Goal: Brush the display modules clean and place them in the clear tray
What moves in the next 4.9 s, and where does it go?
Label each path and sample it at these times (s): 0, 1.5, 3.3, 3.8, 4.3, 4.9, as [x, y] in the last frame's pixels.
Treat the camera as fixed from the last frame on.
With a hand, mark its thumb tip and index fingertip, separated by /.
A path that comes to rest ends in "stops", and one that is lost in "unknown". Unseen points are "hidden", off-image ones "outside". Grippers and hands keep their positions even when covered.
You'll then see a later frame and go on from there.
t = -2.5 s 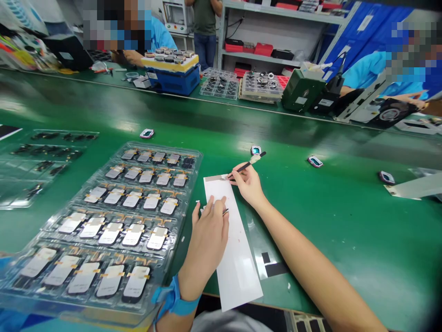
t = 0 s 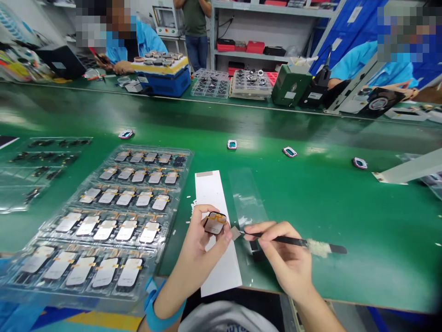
black tweezers with taped handle: [294, 242] [304, 235] hidden hidden [278, 231] [281, 237]
small display module with orange flex cable: [215, 223] [215, 220] hidden hidden hidden [229, 223]
small gray adhesive patch: [235, 233] [233, 227] hidden hidden hidden [230, 221]
right hand: [261, 236]/[261, 241] [261, 235]/[264, 232] unknown

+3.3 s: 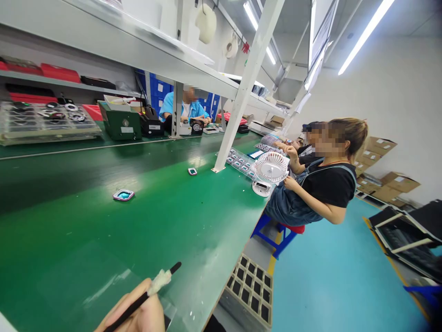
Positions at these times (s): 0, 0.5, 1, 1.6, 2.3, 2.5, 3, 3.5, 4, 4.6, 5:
black tweezers with taped handle: hidden hidden [131, 314] [124, 330] outside outside outside outside [144, 309] [165, 279] [168, 283]

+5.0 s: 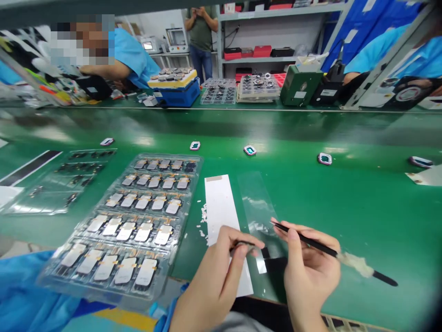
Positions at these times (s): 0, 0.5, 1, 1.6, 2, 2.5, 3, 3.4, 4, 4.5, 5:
black tweezers with taped handle: [328, 251] [328, 269] [313, 244] [303, 242] [304, 242] [304, 242] [304, 241] [301, 240] stops
small display module with orange flex cable: [242, 246] [171, 163] [239, 259] [251, 263] [257, 265] [259, 266] [261, 266] [263, 270] stops
left hand: [240, 247]/[249, 250] [186, 159]/[177, 162] [242, 253]/[242, 257] [249, 261]/[257, 261] [254, 266]/[267, 268] [255, 267]/[266, 269] [257, 265]/[268, 269] [254, 269]/[268, 272] [256, 269]/[268, 272] [255, 273]/[267, 273] [261, 269]/[269, 270]
right hand: [289, 229]/[304, 235] [283, 242]/[299, 248] [285, 241]/[285, 241] [281, 245]/[281, 245] [281, 243]/[283, 246] [281, 243]/[284, 244] stops

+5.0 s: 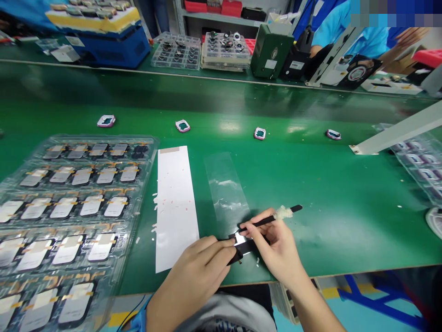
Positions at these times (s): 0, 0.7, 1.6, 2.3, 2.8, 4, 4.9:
black tweezers with taped handle: [268, 219] [308, 243] [287, 242] [284, 240] [283, 240] [281, 239] [284, 242]
small display module with orange flex cable: [233, 255] [224, 235] [219, 225] [219, 221] [219, 219] [220, 223] [107, 143]
left hand: [229, 258]/[238, 256] [229, 235]/[238, 230] [224, 224]/[230, 194] [221, 225]/[229, 196] [220, 226]/[228, 197] [221, 224]/[228, 193] [116, 141]/[120, 143]
right hand: [248, 225]/[252, 224] [268, 237]/[279, 240] [247, 230]/[256, 235] [246, 226]/[253, 232] [246, 228]/[253, 232] [244, 229]/[251, 235] [246, 228]/[262, 231]

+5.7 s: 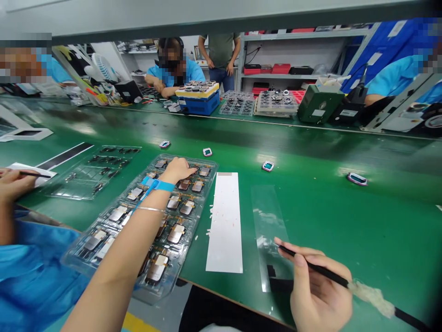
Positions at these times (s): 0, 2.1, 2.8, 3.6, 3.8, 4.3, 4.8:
black tweezers with taped handle: [342, 281] [347, 284] [346, 261] [317, 267] [317, 266] [355, 288] [344, 295]
small display module with orange flex cable: hidden hidden [228, 248] [279, 293] [278, 292] [273, 262] [267, 252]
right hand: [296, 255]/[310, 262] [300, 255]/[317, 264] [308, 251]/[312, 251] [293, 267]/[296, 266] [294, 266]/[297, 264] [315, 271]/[328, 278] [300, 268]/[312, 276]

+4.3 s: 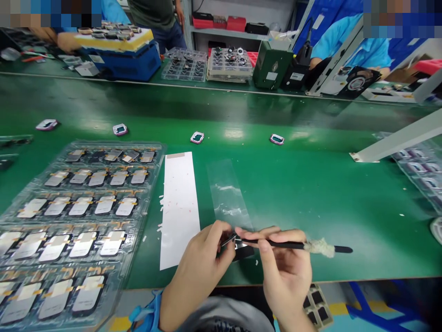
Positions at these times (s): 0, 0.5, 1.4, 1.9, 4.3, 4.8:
black tweezers with taped handle: [294, 245] [284, 255] [280, 249] [280, 251] [265, 245] hidden
small display module with orange flex cable: [227, 240] [222, 232] [222, 230] [223, 228] [88, 152] hidden
left hand: [229, 238]/[233, 239] [227, 233]/[236, 208] [224, 233]/[232, 204] [223, 232]/[232, 204] [91, 145]/[91, 144] [86, 150]/[79, 144]
right hand: [263, 239]/[272, 243] [250, 240]/[259, 247] [248, 238]/[256, 241] [248, 238]/[257, 241] [244, 233]/[257, 238] unknown

